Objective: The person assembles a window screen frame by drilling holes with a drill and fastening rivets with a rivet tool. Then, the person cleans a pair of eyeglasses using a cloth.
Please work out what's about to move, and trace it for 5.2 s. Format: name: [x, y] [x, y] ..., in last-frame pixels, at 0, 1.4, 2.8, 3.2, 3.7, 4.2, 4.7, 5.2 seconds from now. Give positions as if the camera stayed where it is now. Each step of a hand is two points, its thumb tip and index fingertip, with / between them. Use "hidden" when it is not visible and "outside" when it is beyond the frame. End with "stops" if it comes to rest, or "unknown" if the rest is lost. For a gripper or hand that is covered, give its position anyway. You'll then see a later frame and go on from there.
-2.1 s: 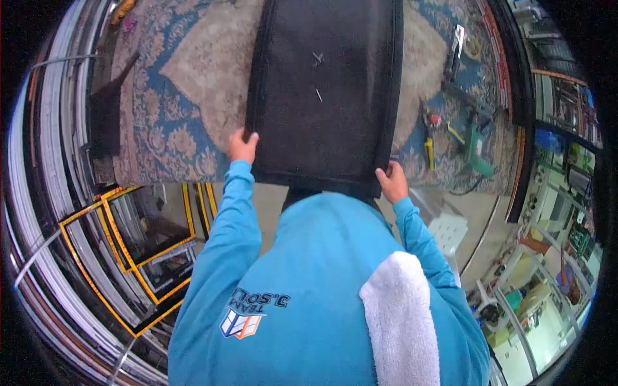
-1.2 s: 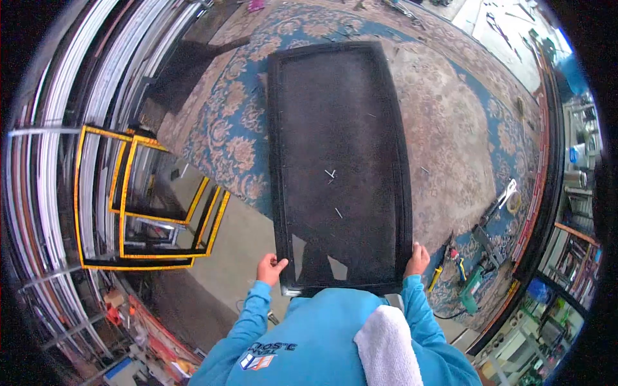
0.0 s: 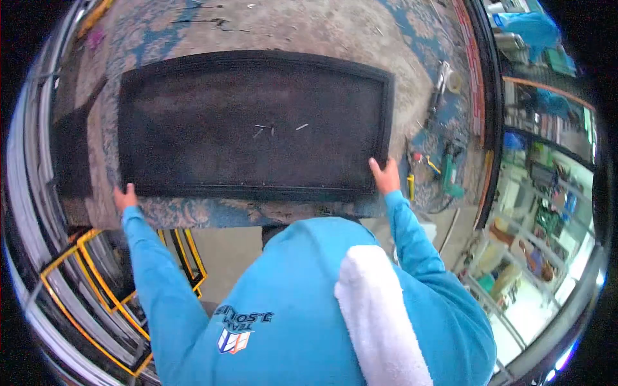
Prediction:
black window screen frame: [259, 125] [276, 153] [264, 120] [272, 124] [313, 88] [319, 110] [314, 136] [318, 134]
green electric drill: [451, 172] [451, 172] [451, 172] [451, 172] [451, 172] [451, 172] [447, 168] [460, 197]
left hand: [129, 181]/[115, 184] [144, 203]/[134, 211] [200, 165]/[190, 166] [191, 159]/[195, 162] [216, 37]/[216, 46] [245, 88]/[238, 84] [260, 215]/[244, 223] [263, 210]/[240, 222]
right hand: [371, 160]/[383, 157] [384, 158]/[396, 161] [363, 92]/[373, 89] [386, 90]/[386, 98] [408, 131]/[401, 138] [417, 167]/[422, 161] [443, 185]/[455, 163] [455, 216]/[467, 198]

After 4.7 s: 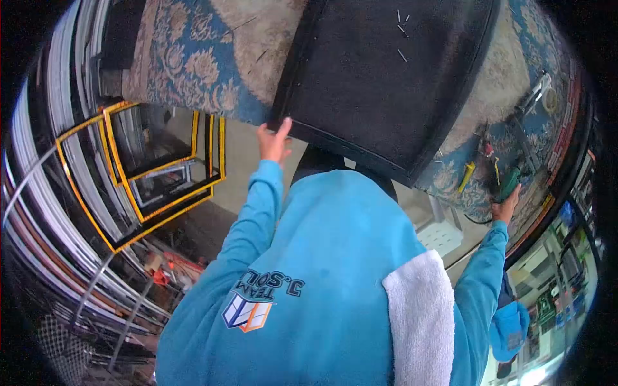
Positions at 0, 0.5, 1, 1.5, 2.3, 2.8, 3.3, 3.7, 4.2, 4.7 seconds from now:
black window screen frame: [384, 63] [390, 59] [386, 63] [383, 63] [388, 71] [394, 74] [396, 71] [396, 74] [396, 74] [399, 70]
green electric drill: [508, 183] [509, 219] [420, 171] [464, 182] [472, 187] stops
left hand: [289, 120]/[270, 126] [295, 117]/[265, 123] [293, 120]/[268, 116] [281, 132]/[283, 130] [257, 139]/[293, 122] [298, 136]/[313, 112] [331, 139]/[316, 114] [323, 139]/[316, 115] [310, 137]/[316, 114] [289, 130]/[302, 118]
right hand: [496, 197]/[519, 182] [500, 235]/[519, 224] [412, 201]/[439, 162] [443, 198]/[475, 184] [451, 162]/[434, 159] [464, 167]/[451, 165] [462, 166]/[447, 163] [464, 167]/[450, 164] [462, 167]/[446, 164] [459, 163]/[445, 161]

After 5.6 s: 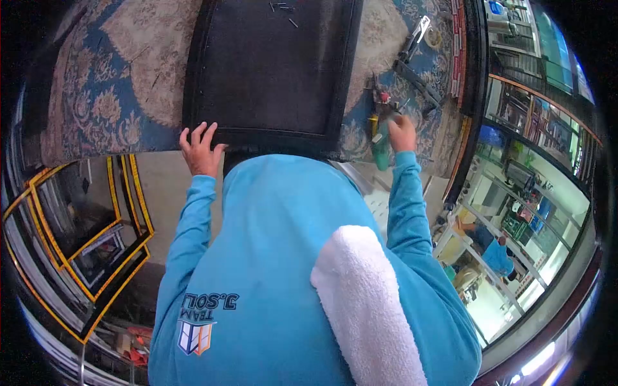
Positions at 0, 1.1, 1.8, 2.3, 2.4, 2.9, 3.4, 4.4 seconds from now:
green electric drill: [382, 137] [205, 134] [153, 137] [149, 140] [148, 140] [148, 136] [145, 138] [142, 138]
left hand: [222, 145]/[216, 125] [200, 117]/[179, 100] stops
right hand: [387, 119]/[394, 117] [254, 150]/[260, 109] [195, 152]/[200, 117] [192, 150]/[196, 118] [191, 149]/[195, 117] [189, 137]/[199, 109] [187, 139]/[195, 109] [187, 137]/[191, 112]

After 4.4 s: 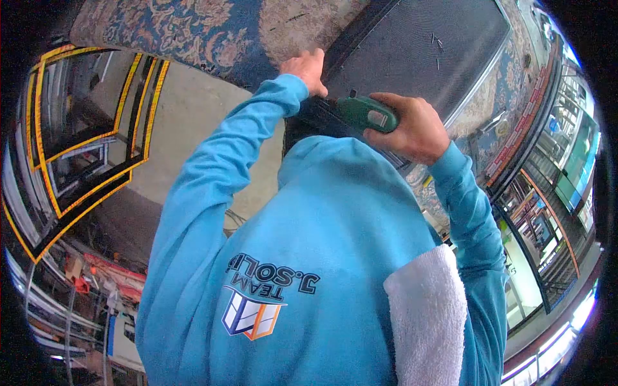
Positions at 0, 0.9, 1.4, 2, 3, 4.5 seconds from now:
green electric drill: [365, 114] [364, 114] [393, 129] [477, 190] [477, 193] [452, 192]
black hand rivet tool: [474, 155] [474, 155] [474, 155] [474, 155] [474, 155] [499, 146]
left hand: [323, 91]/[314, 58] [322, 91]/[313, 59] [322, 91]/[312, 58] [304, 88]/[303, 66] [318, 90]/[297, 72] [438, 40]/[438, 36]
right hand: [374, 134]/[374, 104] [369, 134]/[369, 102] [397, 153]/[401, 114] [472, 197]/[481, 189] [469, 199]/[481, 195] [493, 159]/[506, 153]

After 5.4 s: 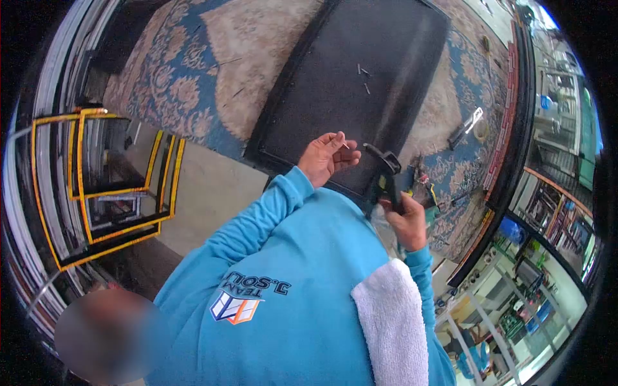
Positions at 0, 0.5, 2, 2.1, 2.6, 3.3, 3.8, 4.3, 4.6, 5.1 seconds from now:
black hand rivet tool: [386, 176] [347, 176] [285, 160] [285, 160] [285, 161] [280, 158] [283, 158] [278, 159] [281, 158] [274, 161]
small silver rivet: [344, 144] [309, 144] hidden hidden hidden hidden hidden hidden hidden hidden
left hand: [341, 137]/[346, 145] [296, 135]/[305, 137] [257, 146]/[246, 138] [257, 148]/[248, 138] [258, 149]/[248, 137] [258, 148]/[249, 139] [259, 147]/[251, 138] [257, 148]/[251, 138] [257, 149]/[251, 139] [258, 146]/[277, 150]
right hand: [388, 209]/[386, 199] [352, 210]/[346, 189] [277, 165]/[288, 156] [277, 164]/[289, 157] [277, 165]/[289, 160] [275, 164]/[285, 152] [275, 163]/[286, 152] [273, 163]/[283, 151] [277, 165]/[285, 152] [268, 173]/[274, 145]

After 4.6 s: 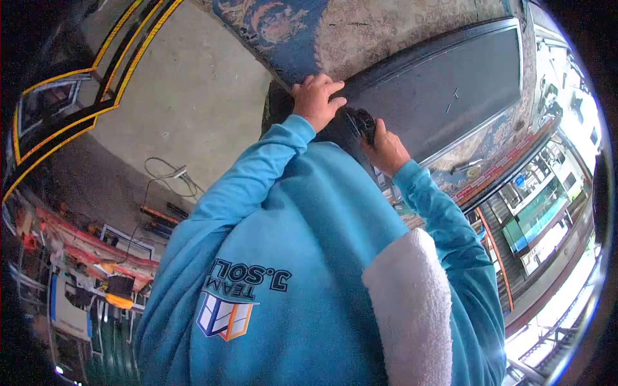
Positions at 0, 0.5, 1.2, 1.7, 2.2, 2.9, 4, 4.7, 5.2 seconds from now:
black window screen frame: [439, 101] [439, 101] [439, 101] [439, 101] [439, 101] [439, 101] [439, 101] [426, 101] [425, 106]
black hand rivet tool: [365, 131] [373, 147] [374, 165] [378, 167] [382, 187] [381, 178] [376, 173] [447, 182] [450, 190]
left hand: [343, 104]/[339, 87] [366, 118]/[374, 128] [358, 116]/[369, 121] [359, 111]/[367, 119] [354, 110]/[367, 119] [354, 106]/[364, 116] [359, 110]/[370, 121] [330, 123]/[316, 109] [342, 108]/[332, 101]
right hand: [362, 141]/[375, 131] [364, 156]/[380, 126] [366, 178]/[373, 170] [367, 179]/[366, 166] [394, 203]/[393, 189] [374, 191]/[380, 182] [354, 169]/[358, 166] [431, 182]/[436, 184] [384, 183]/[358, 181]

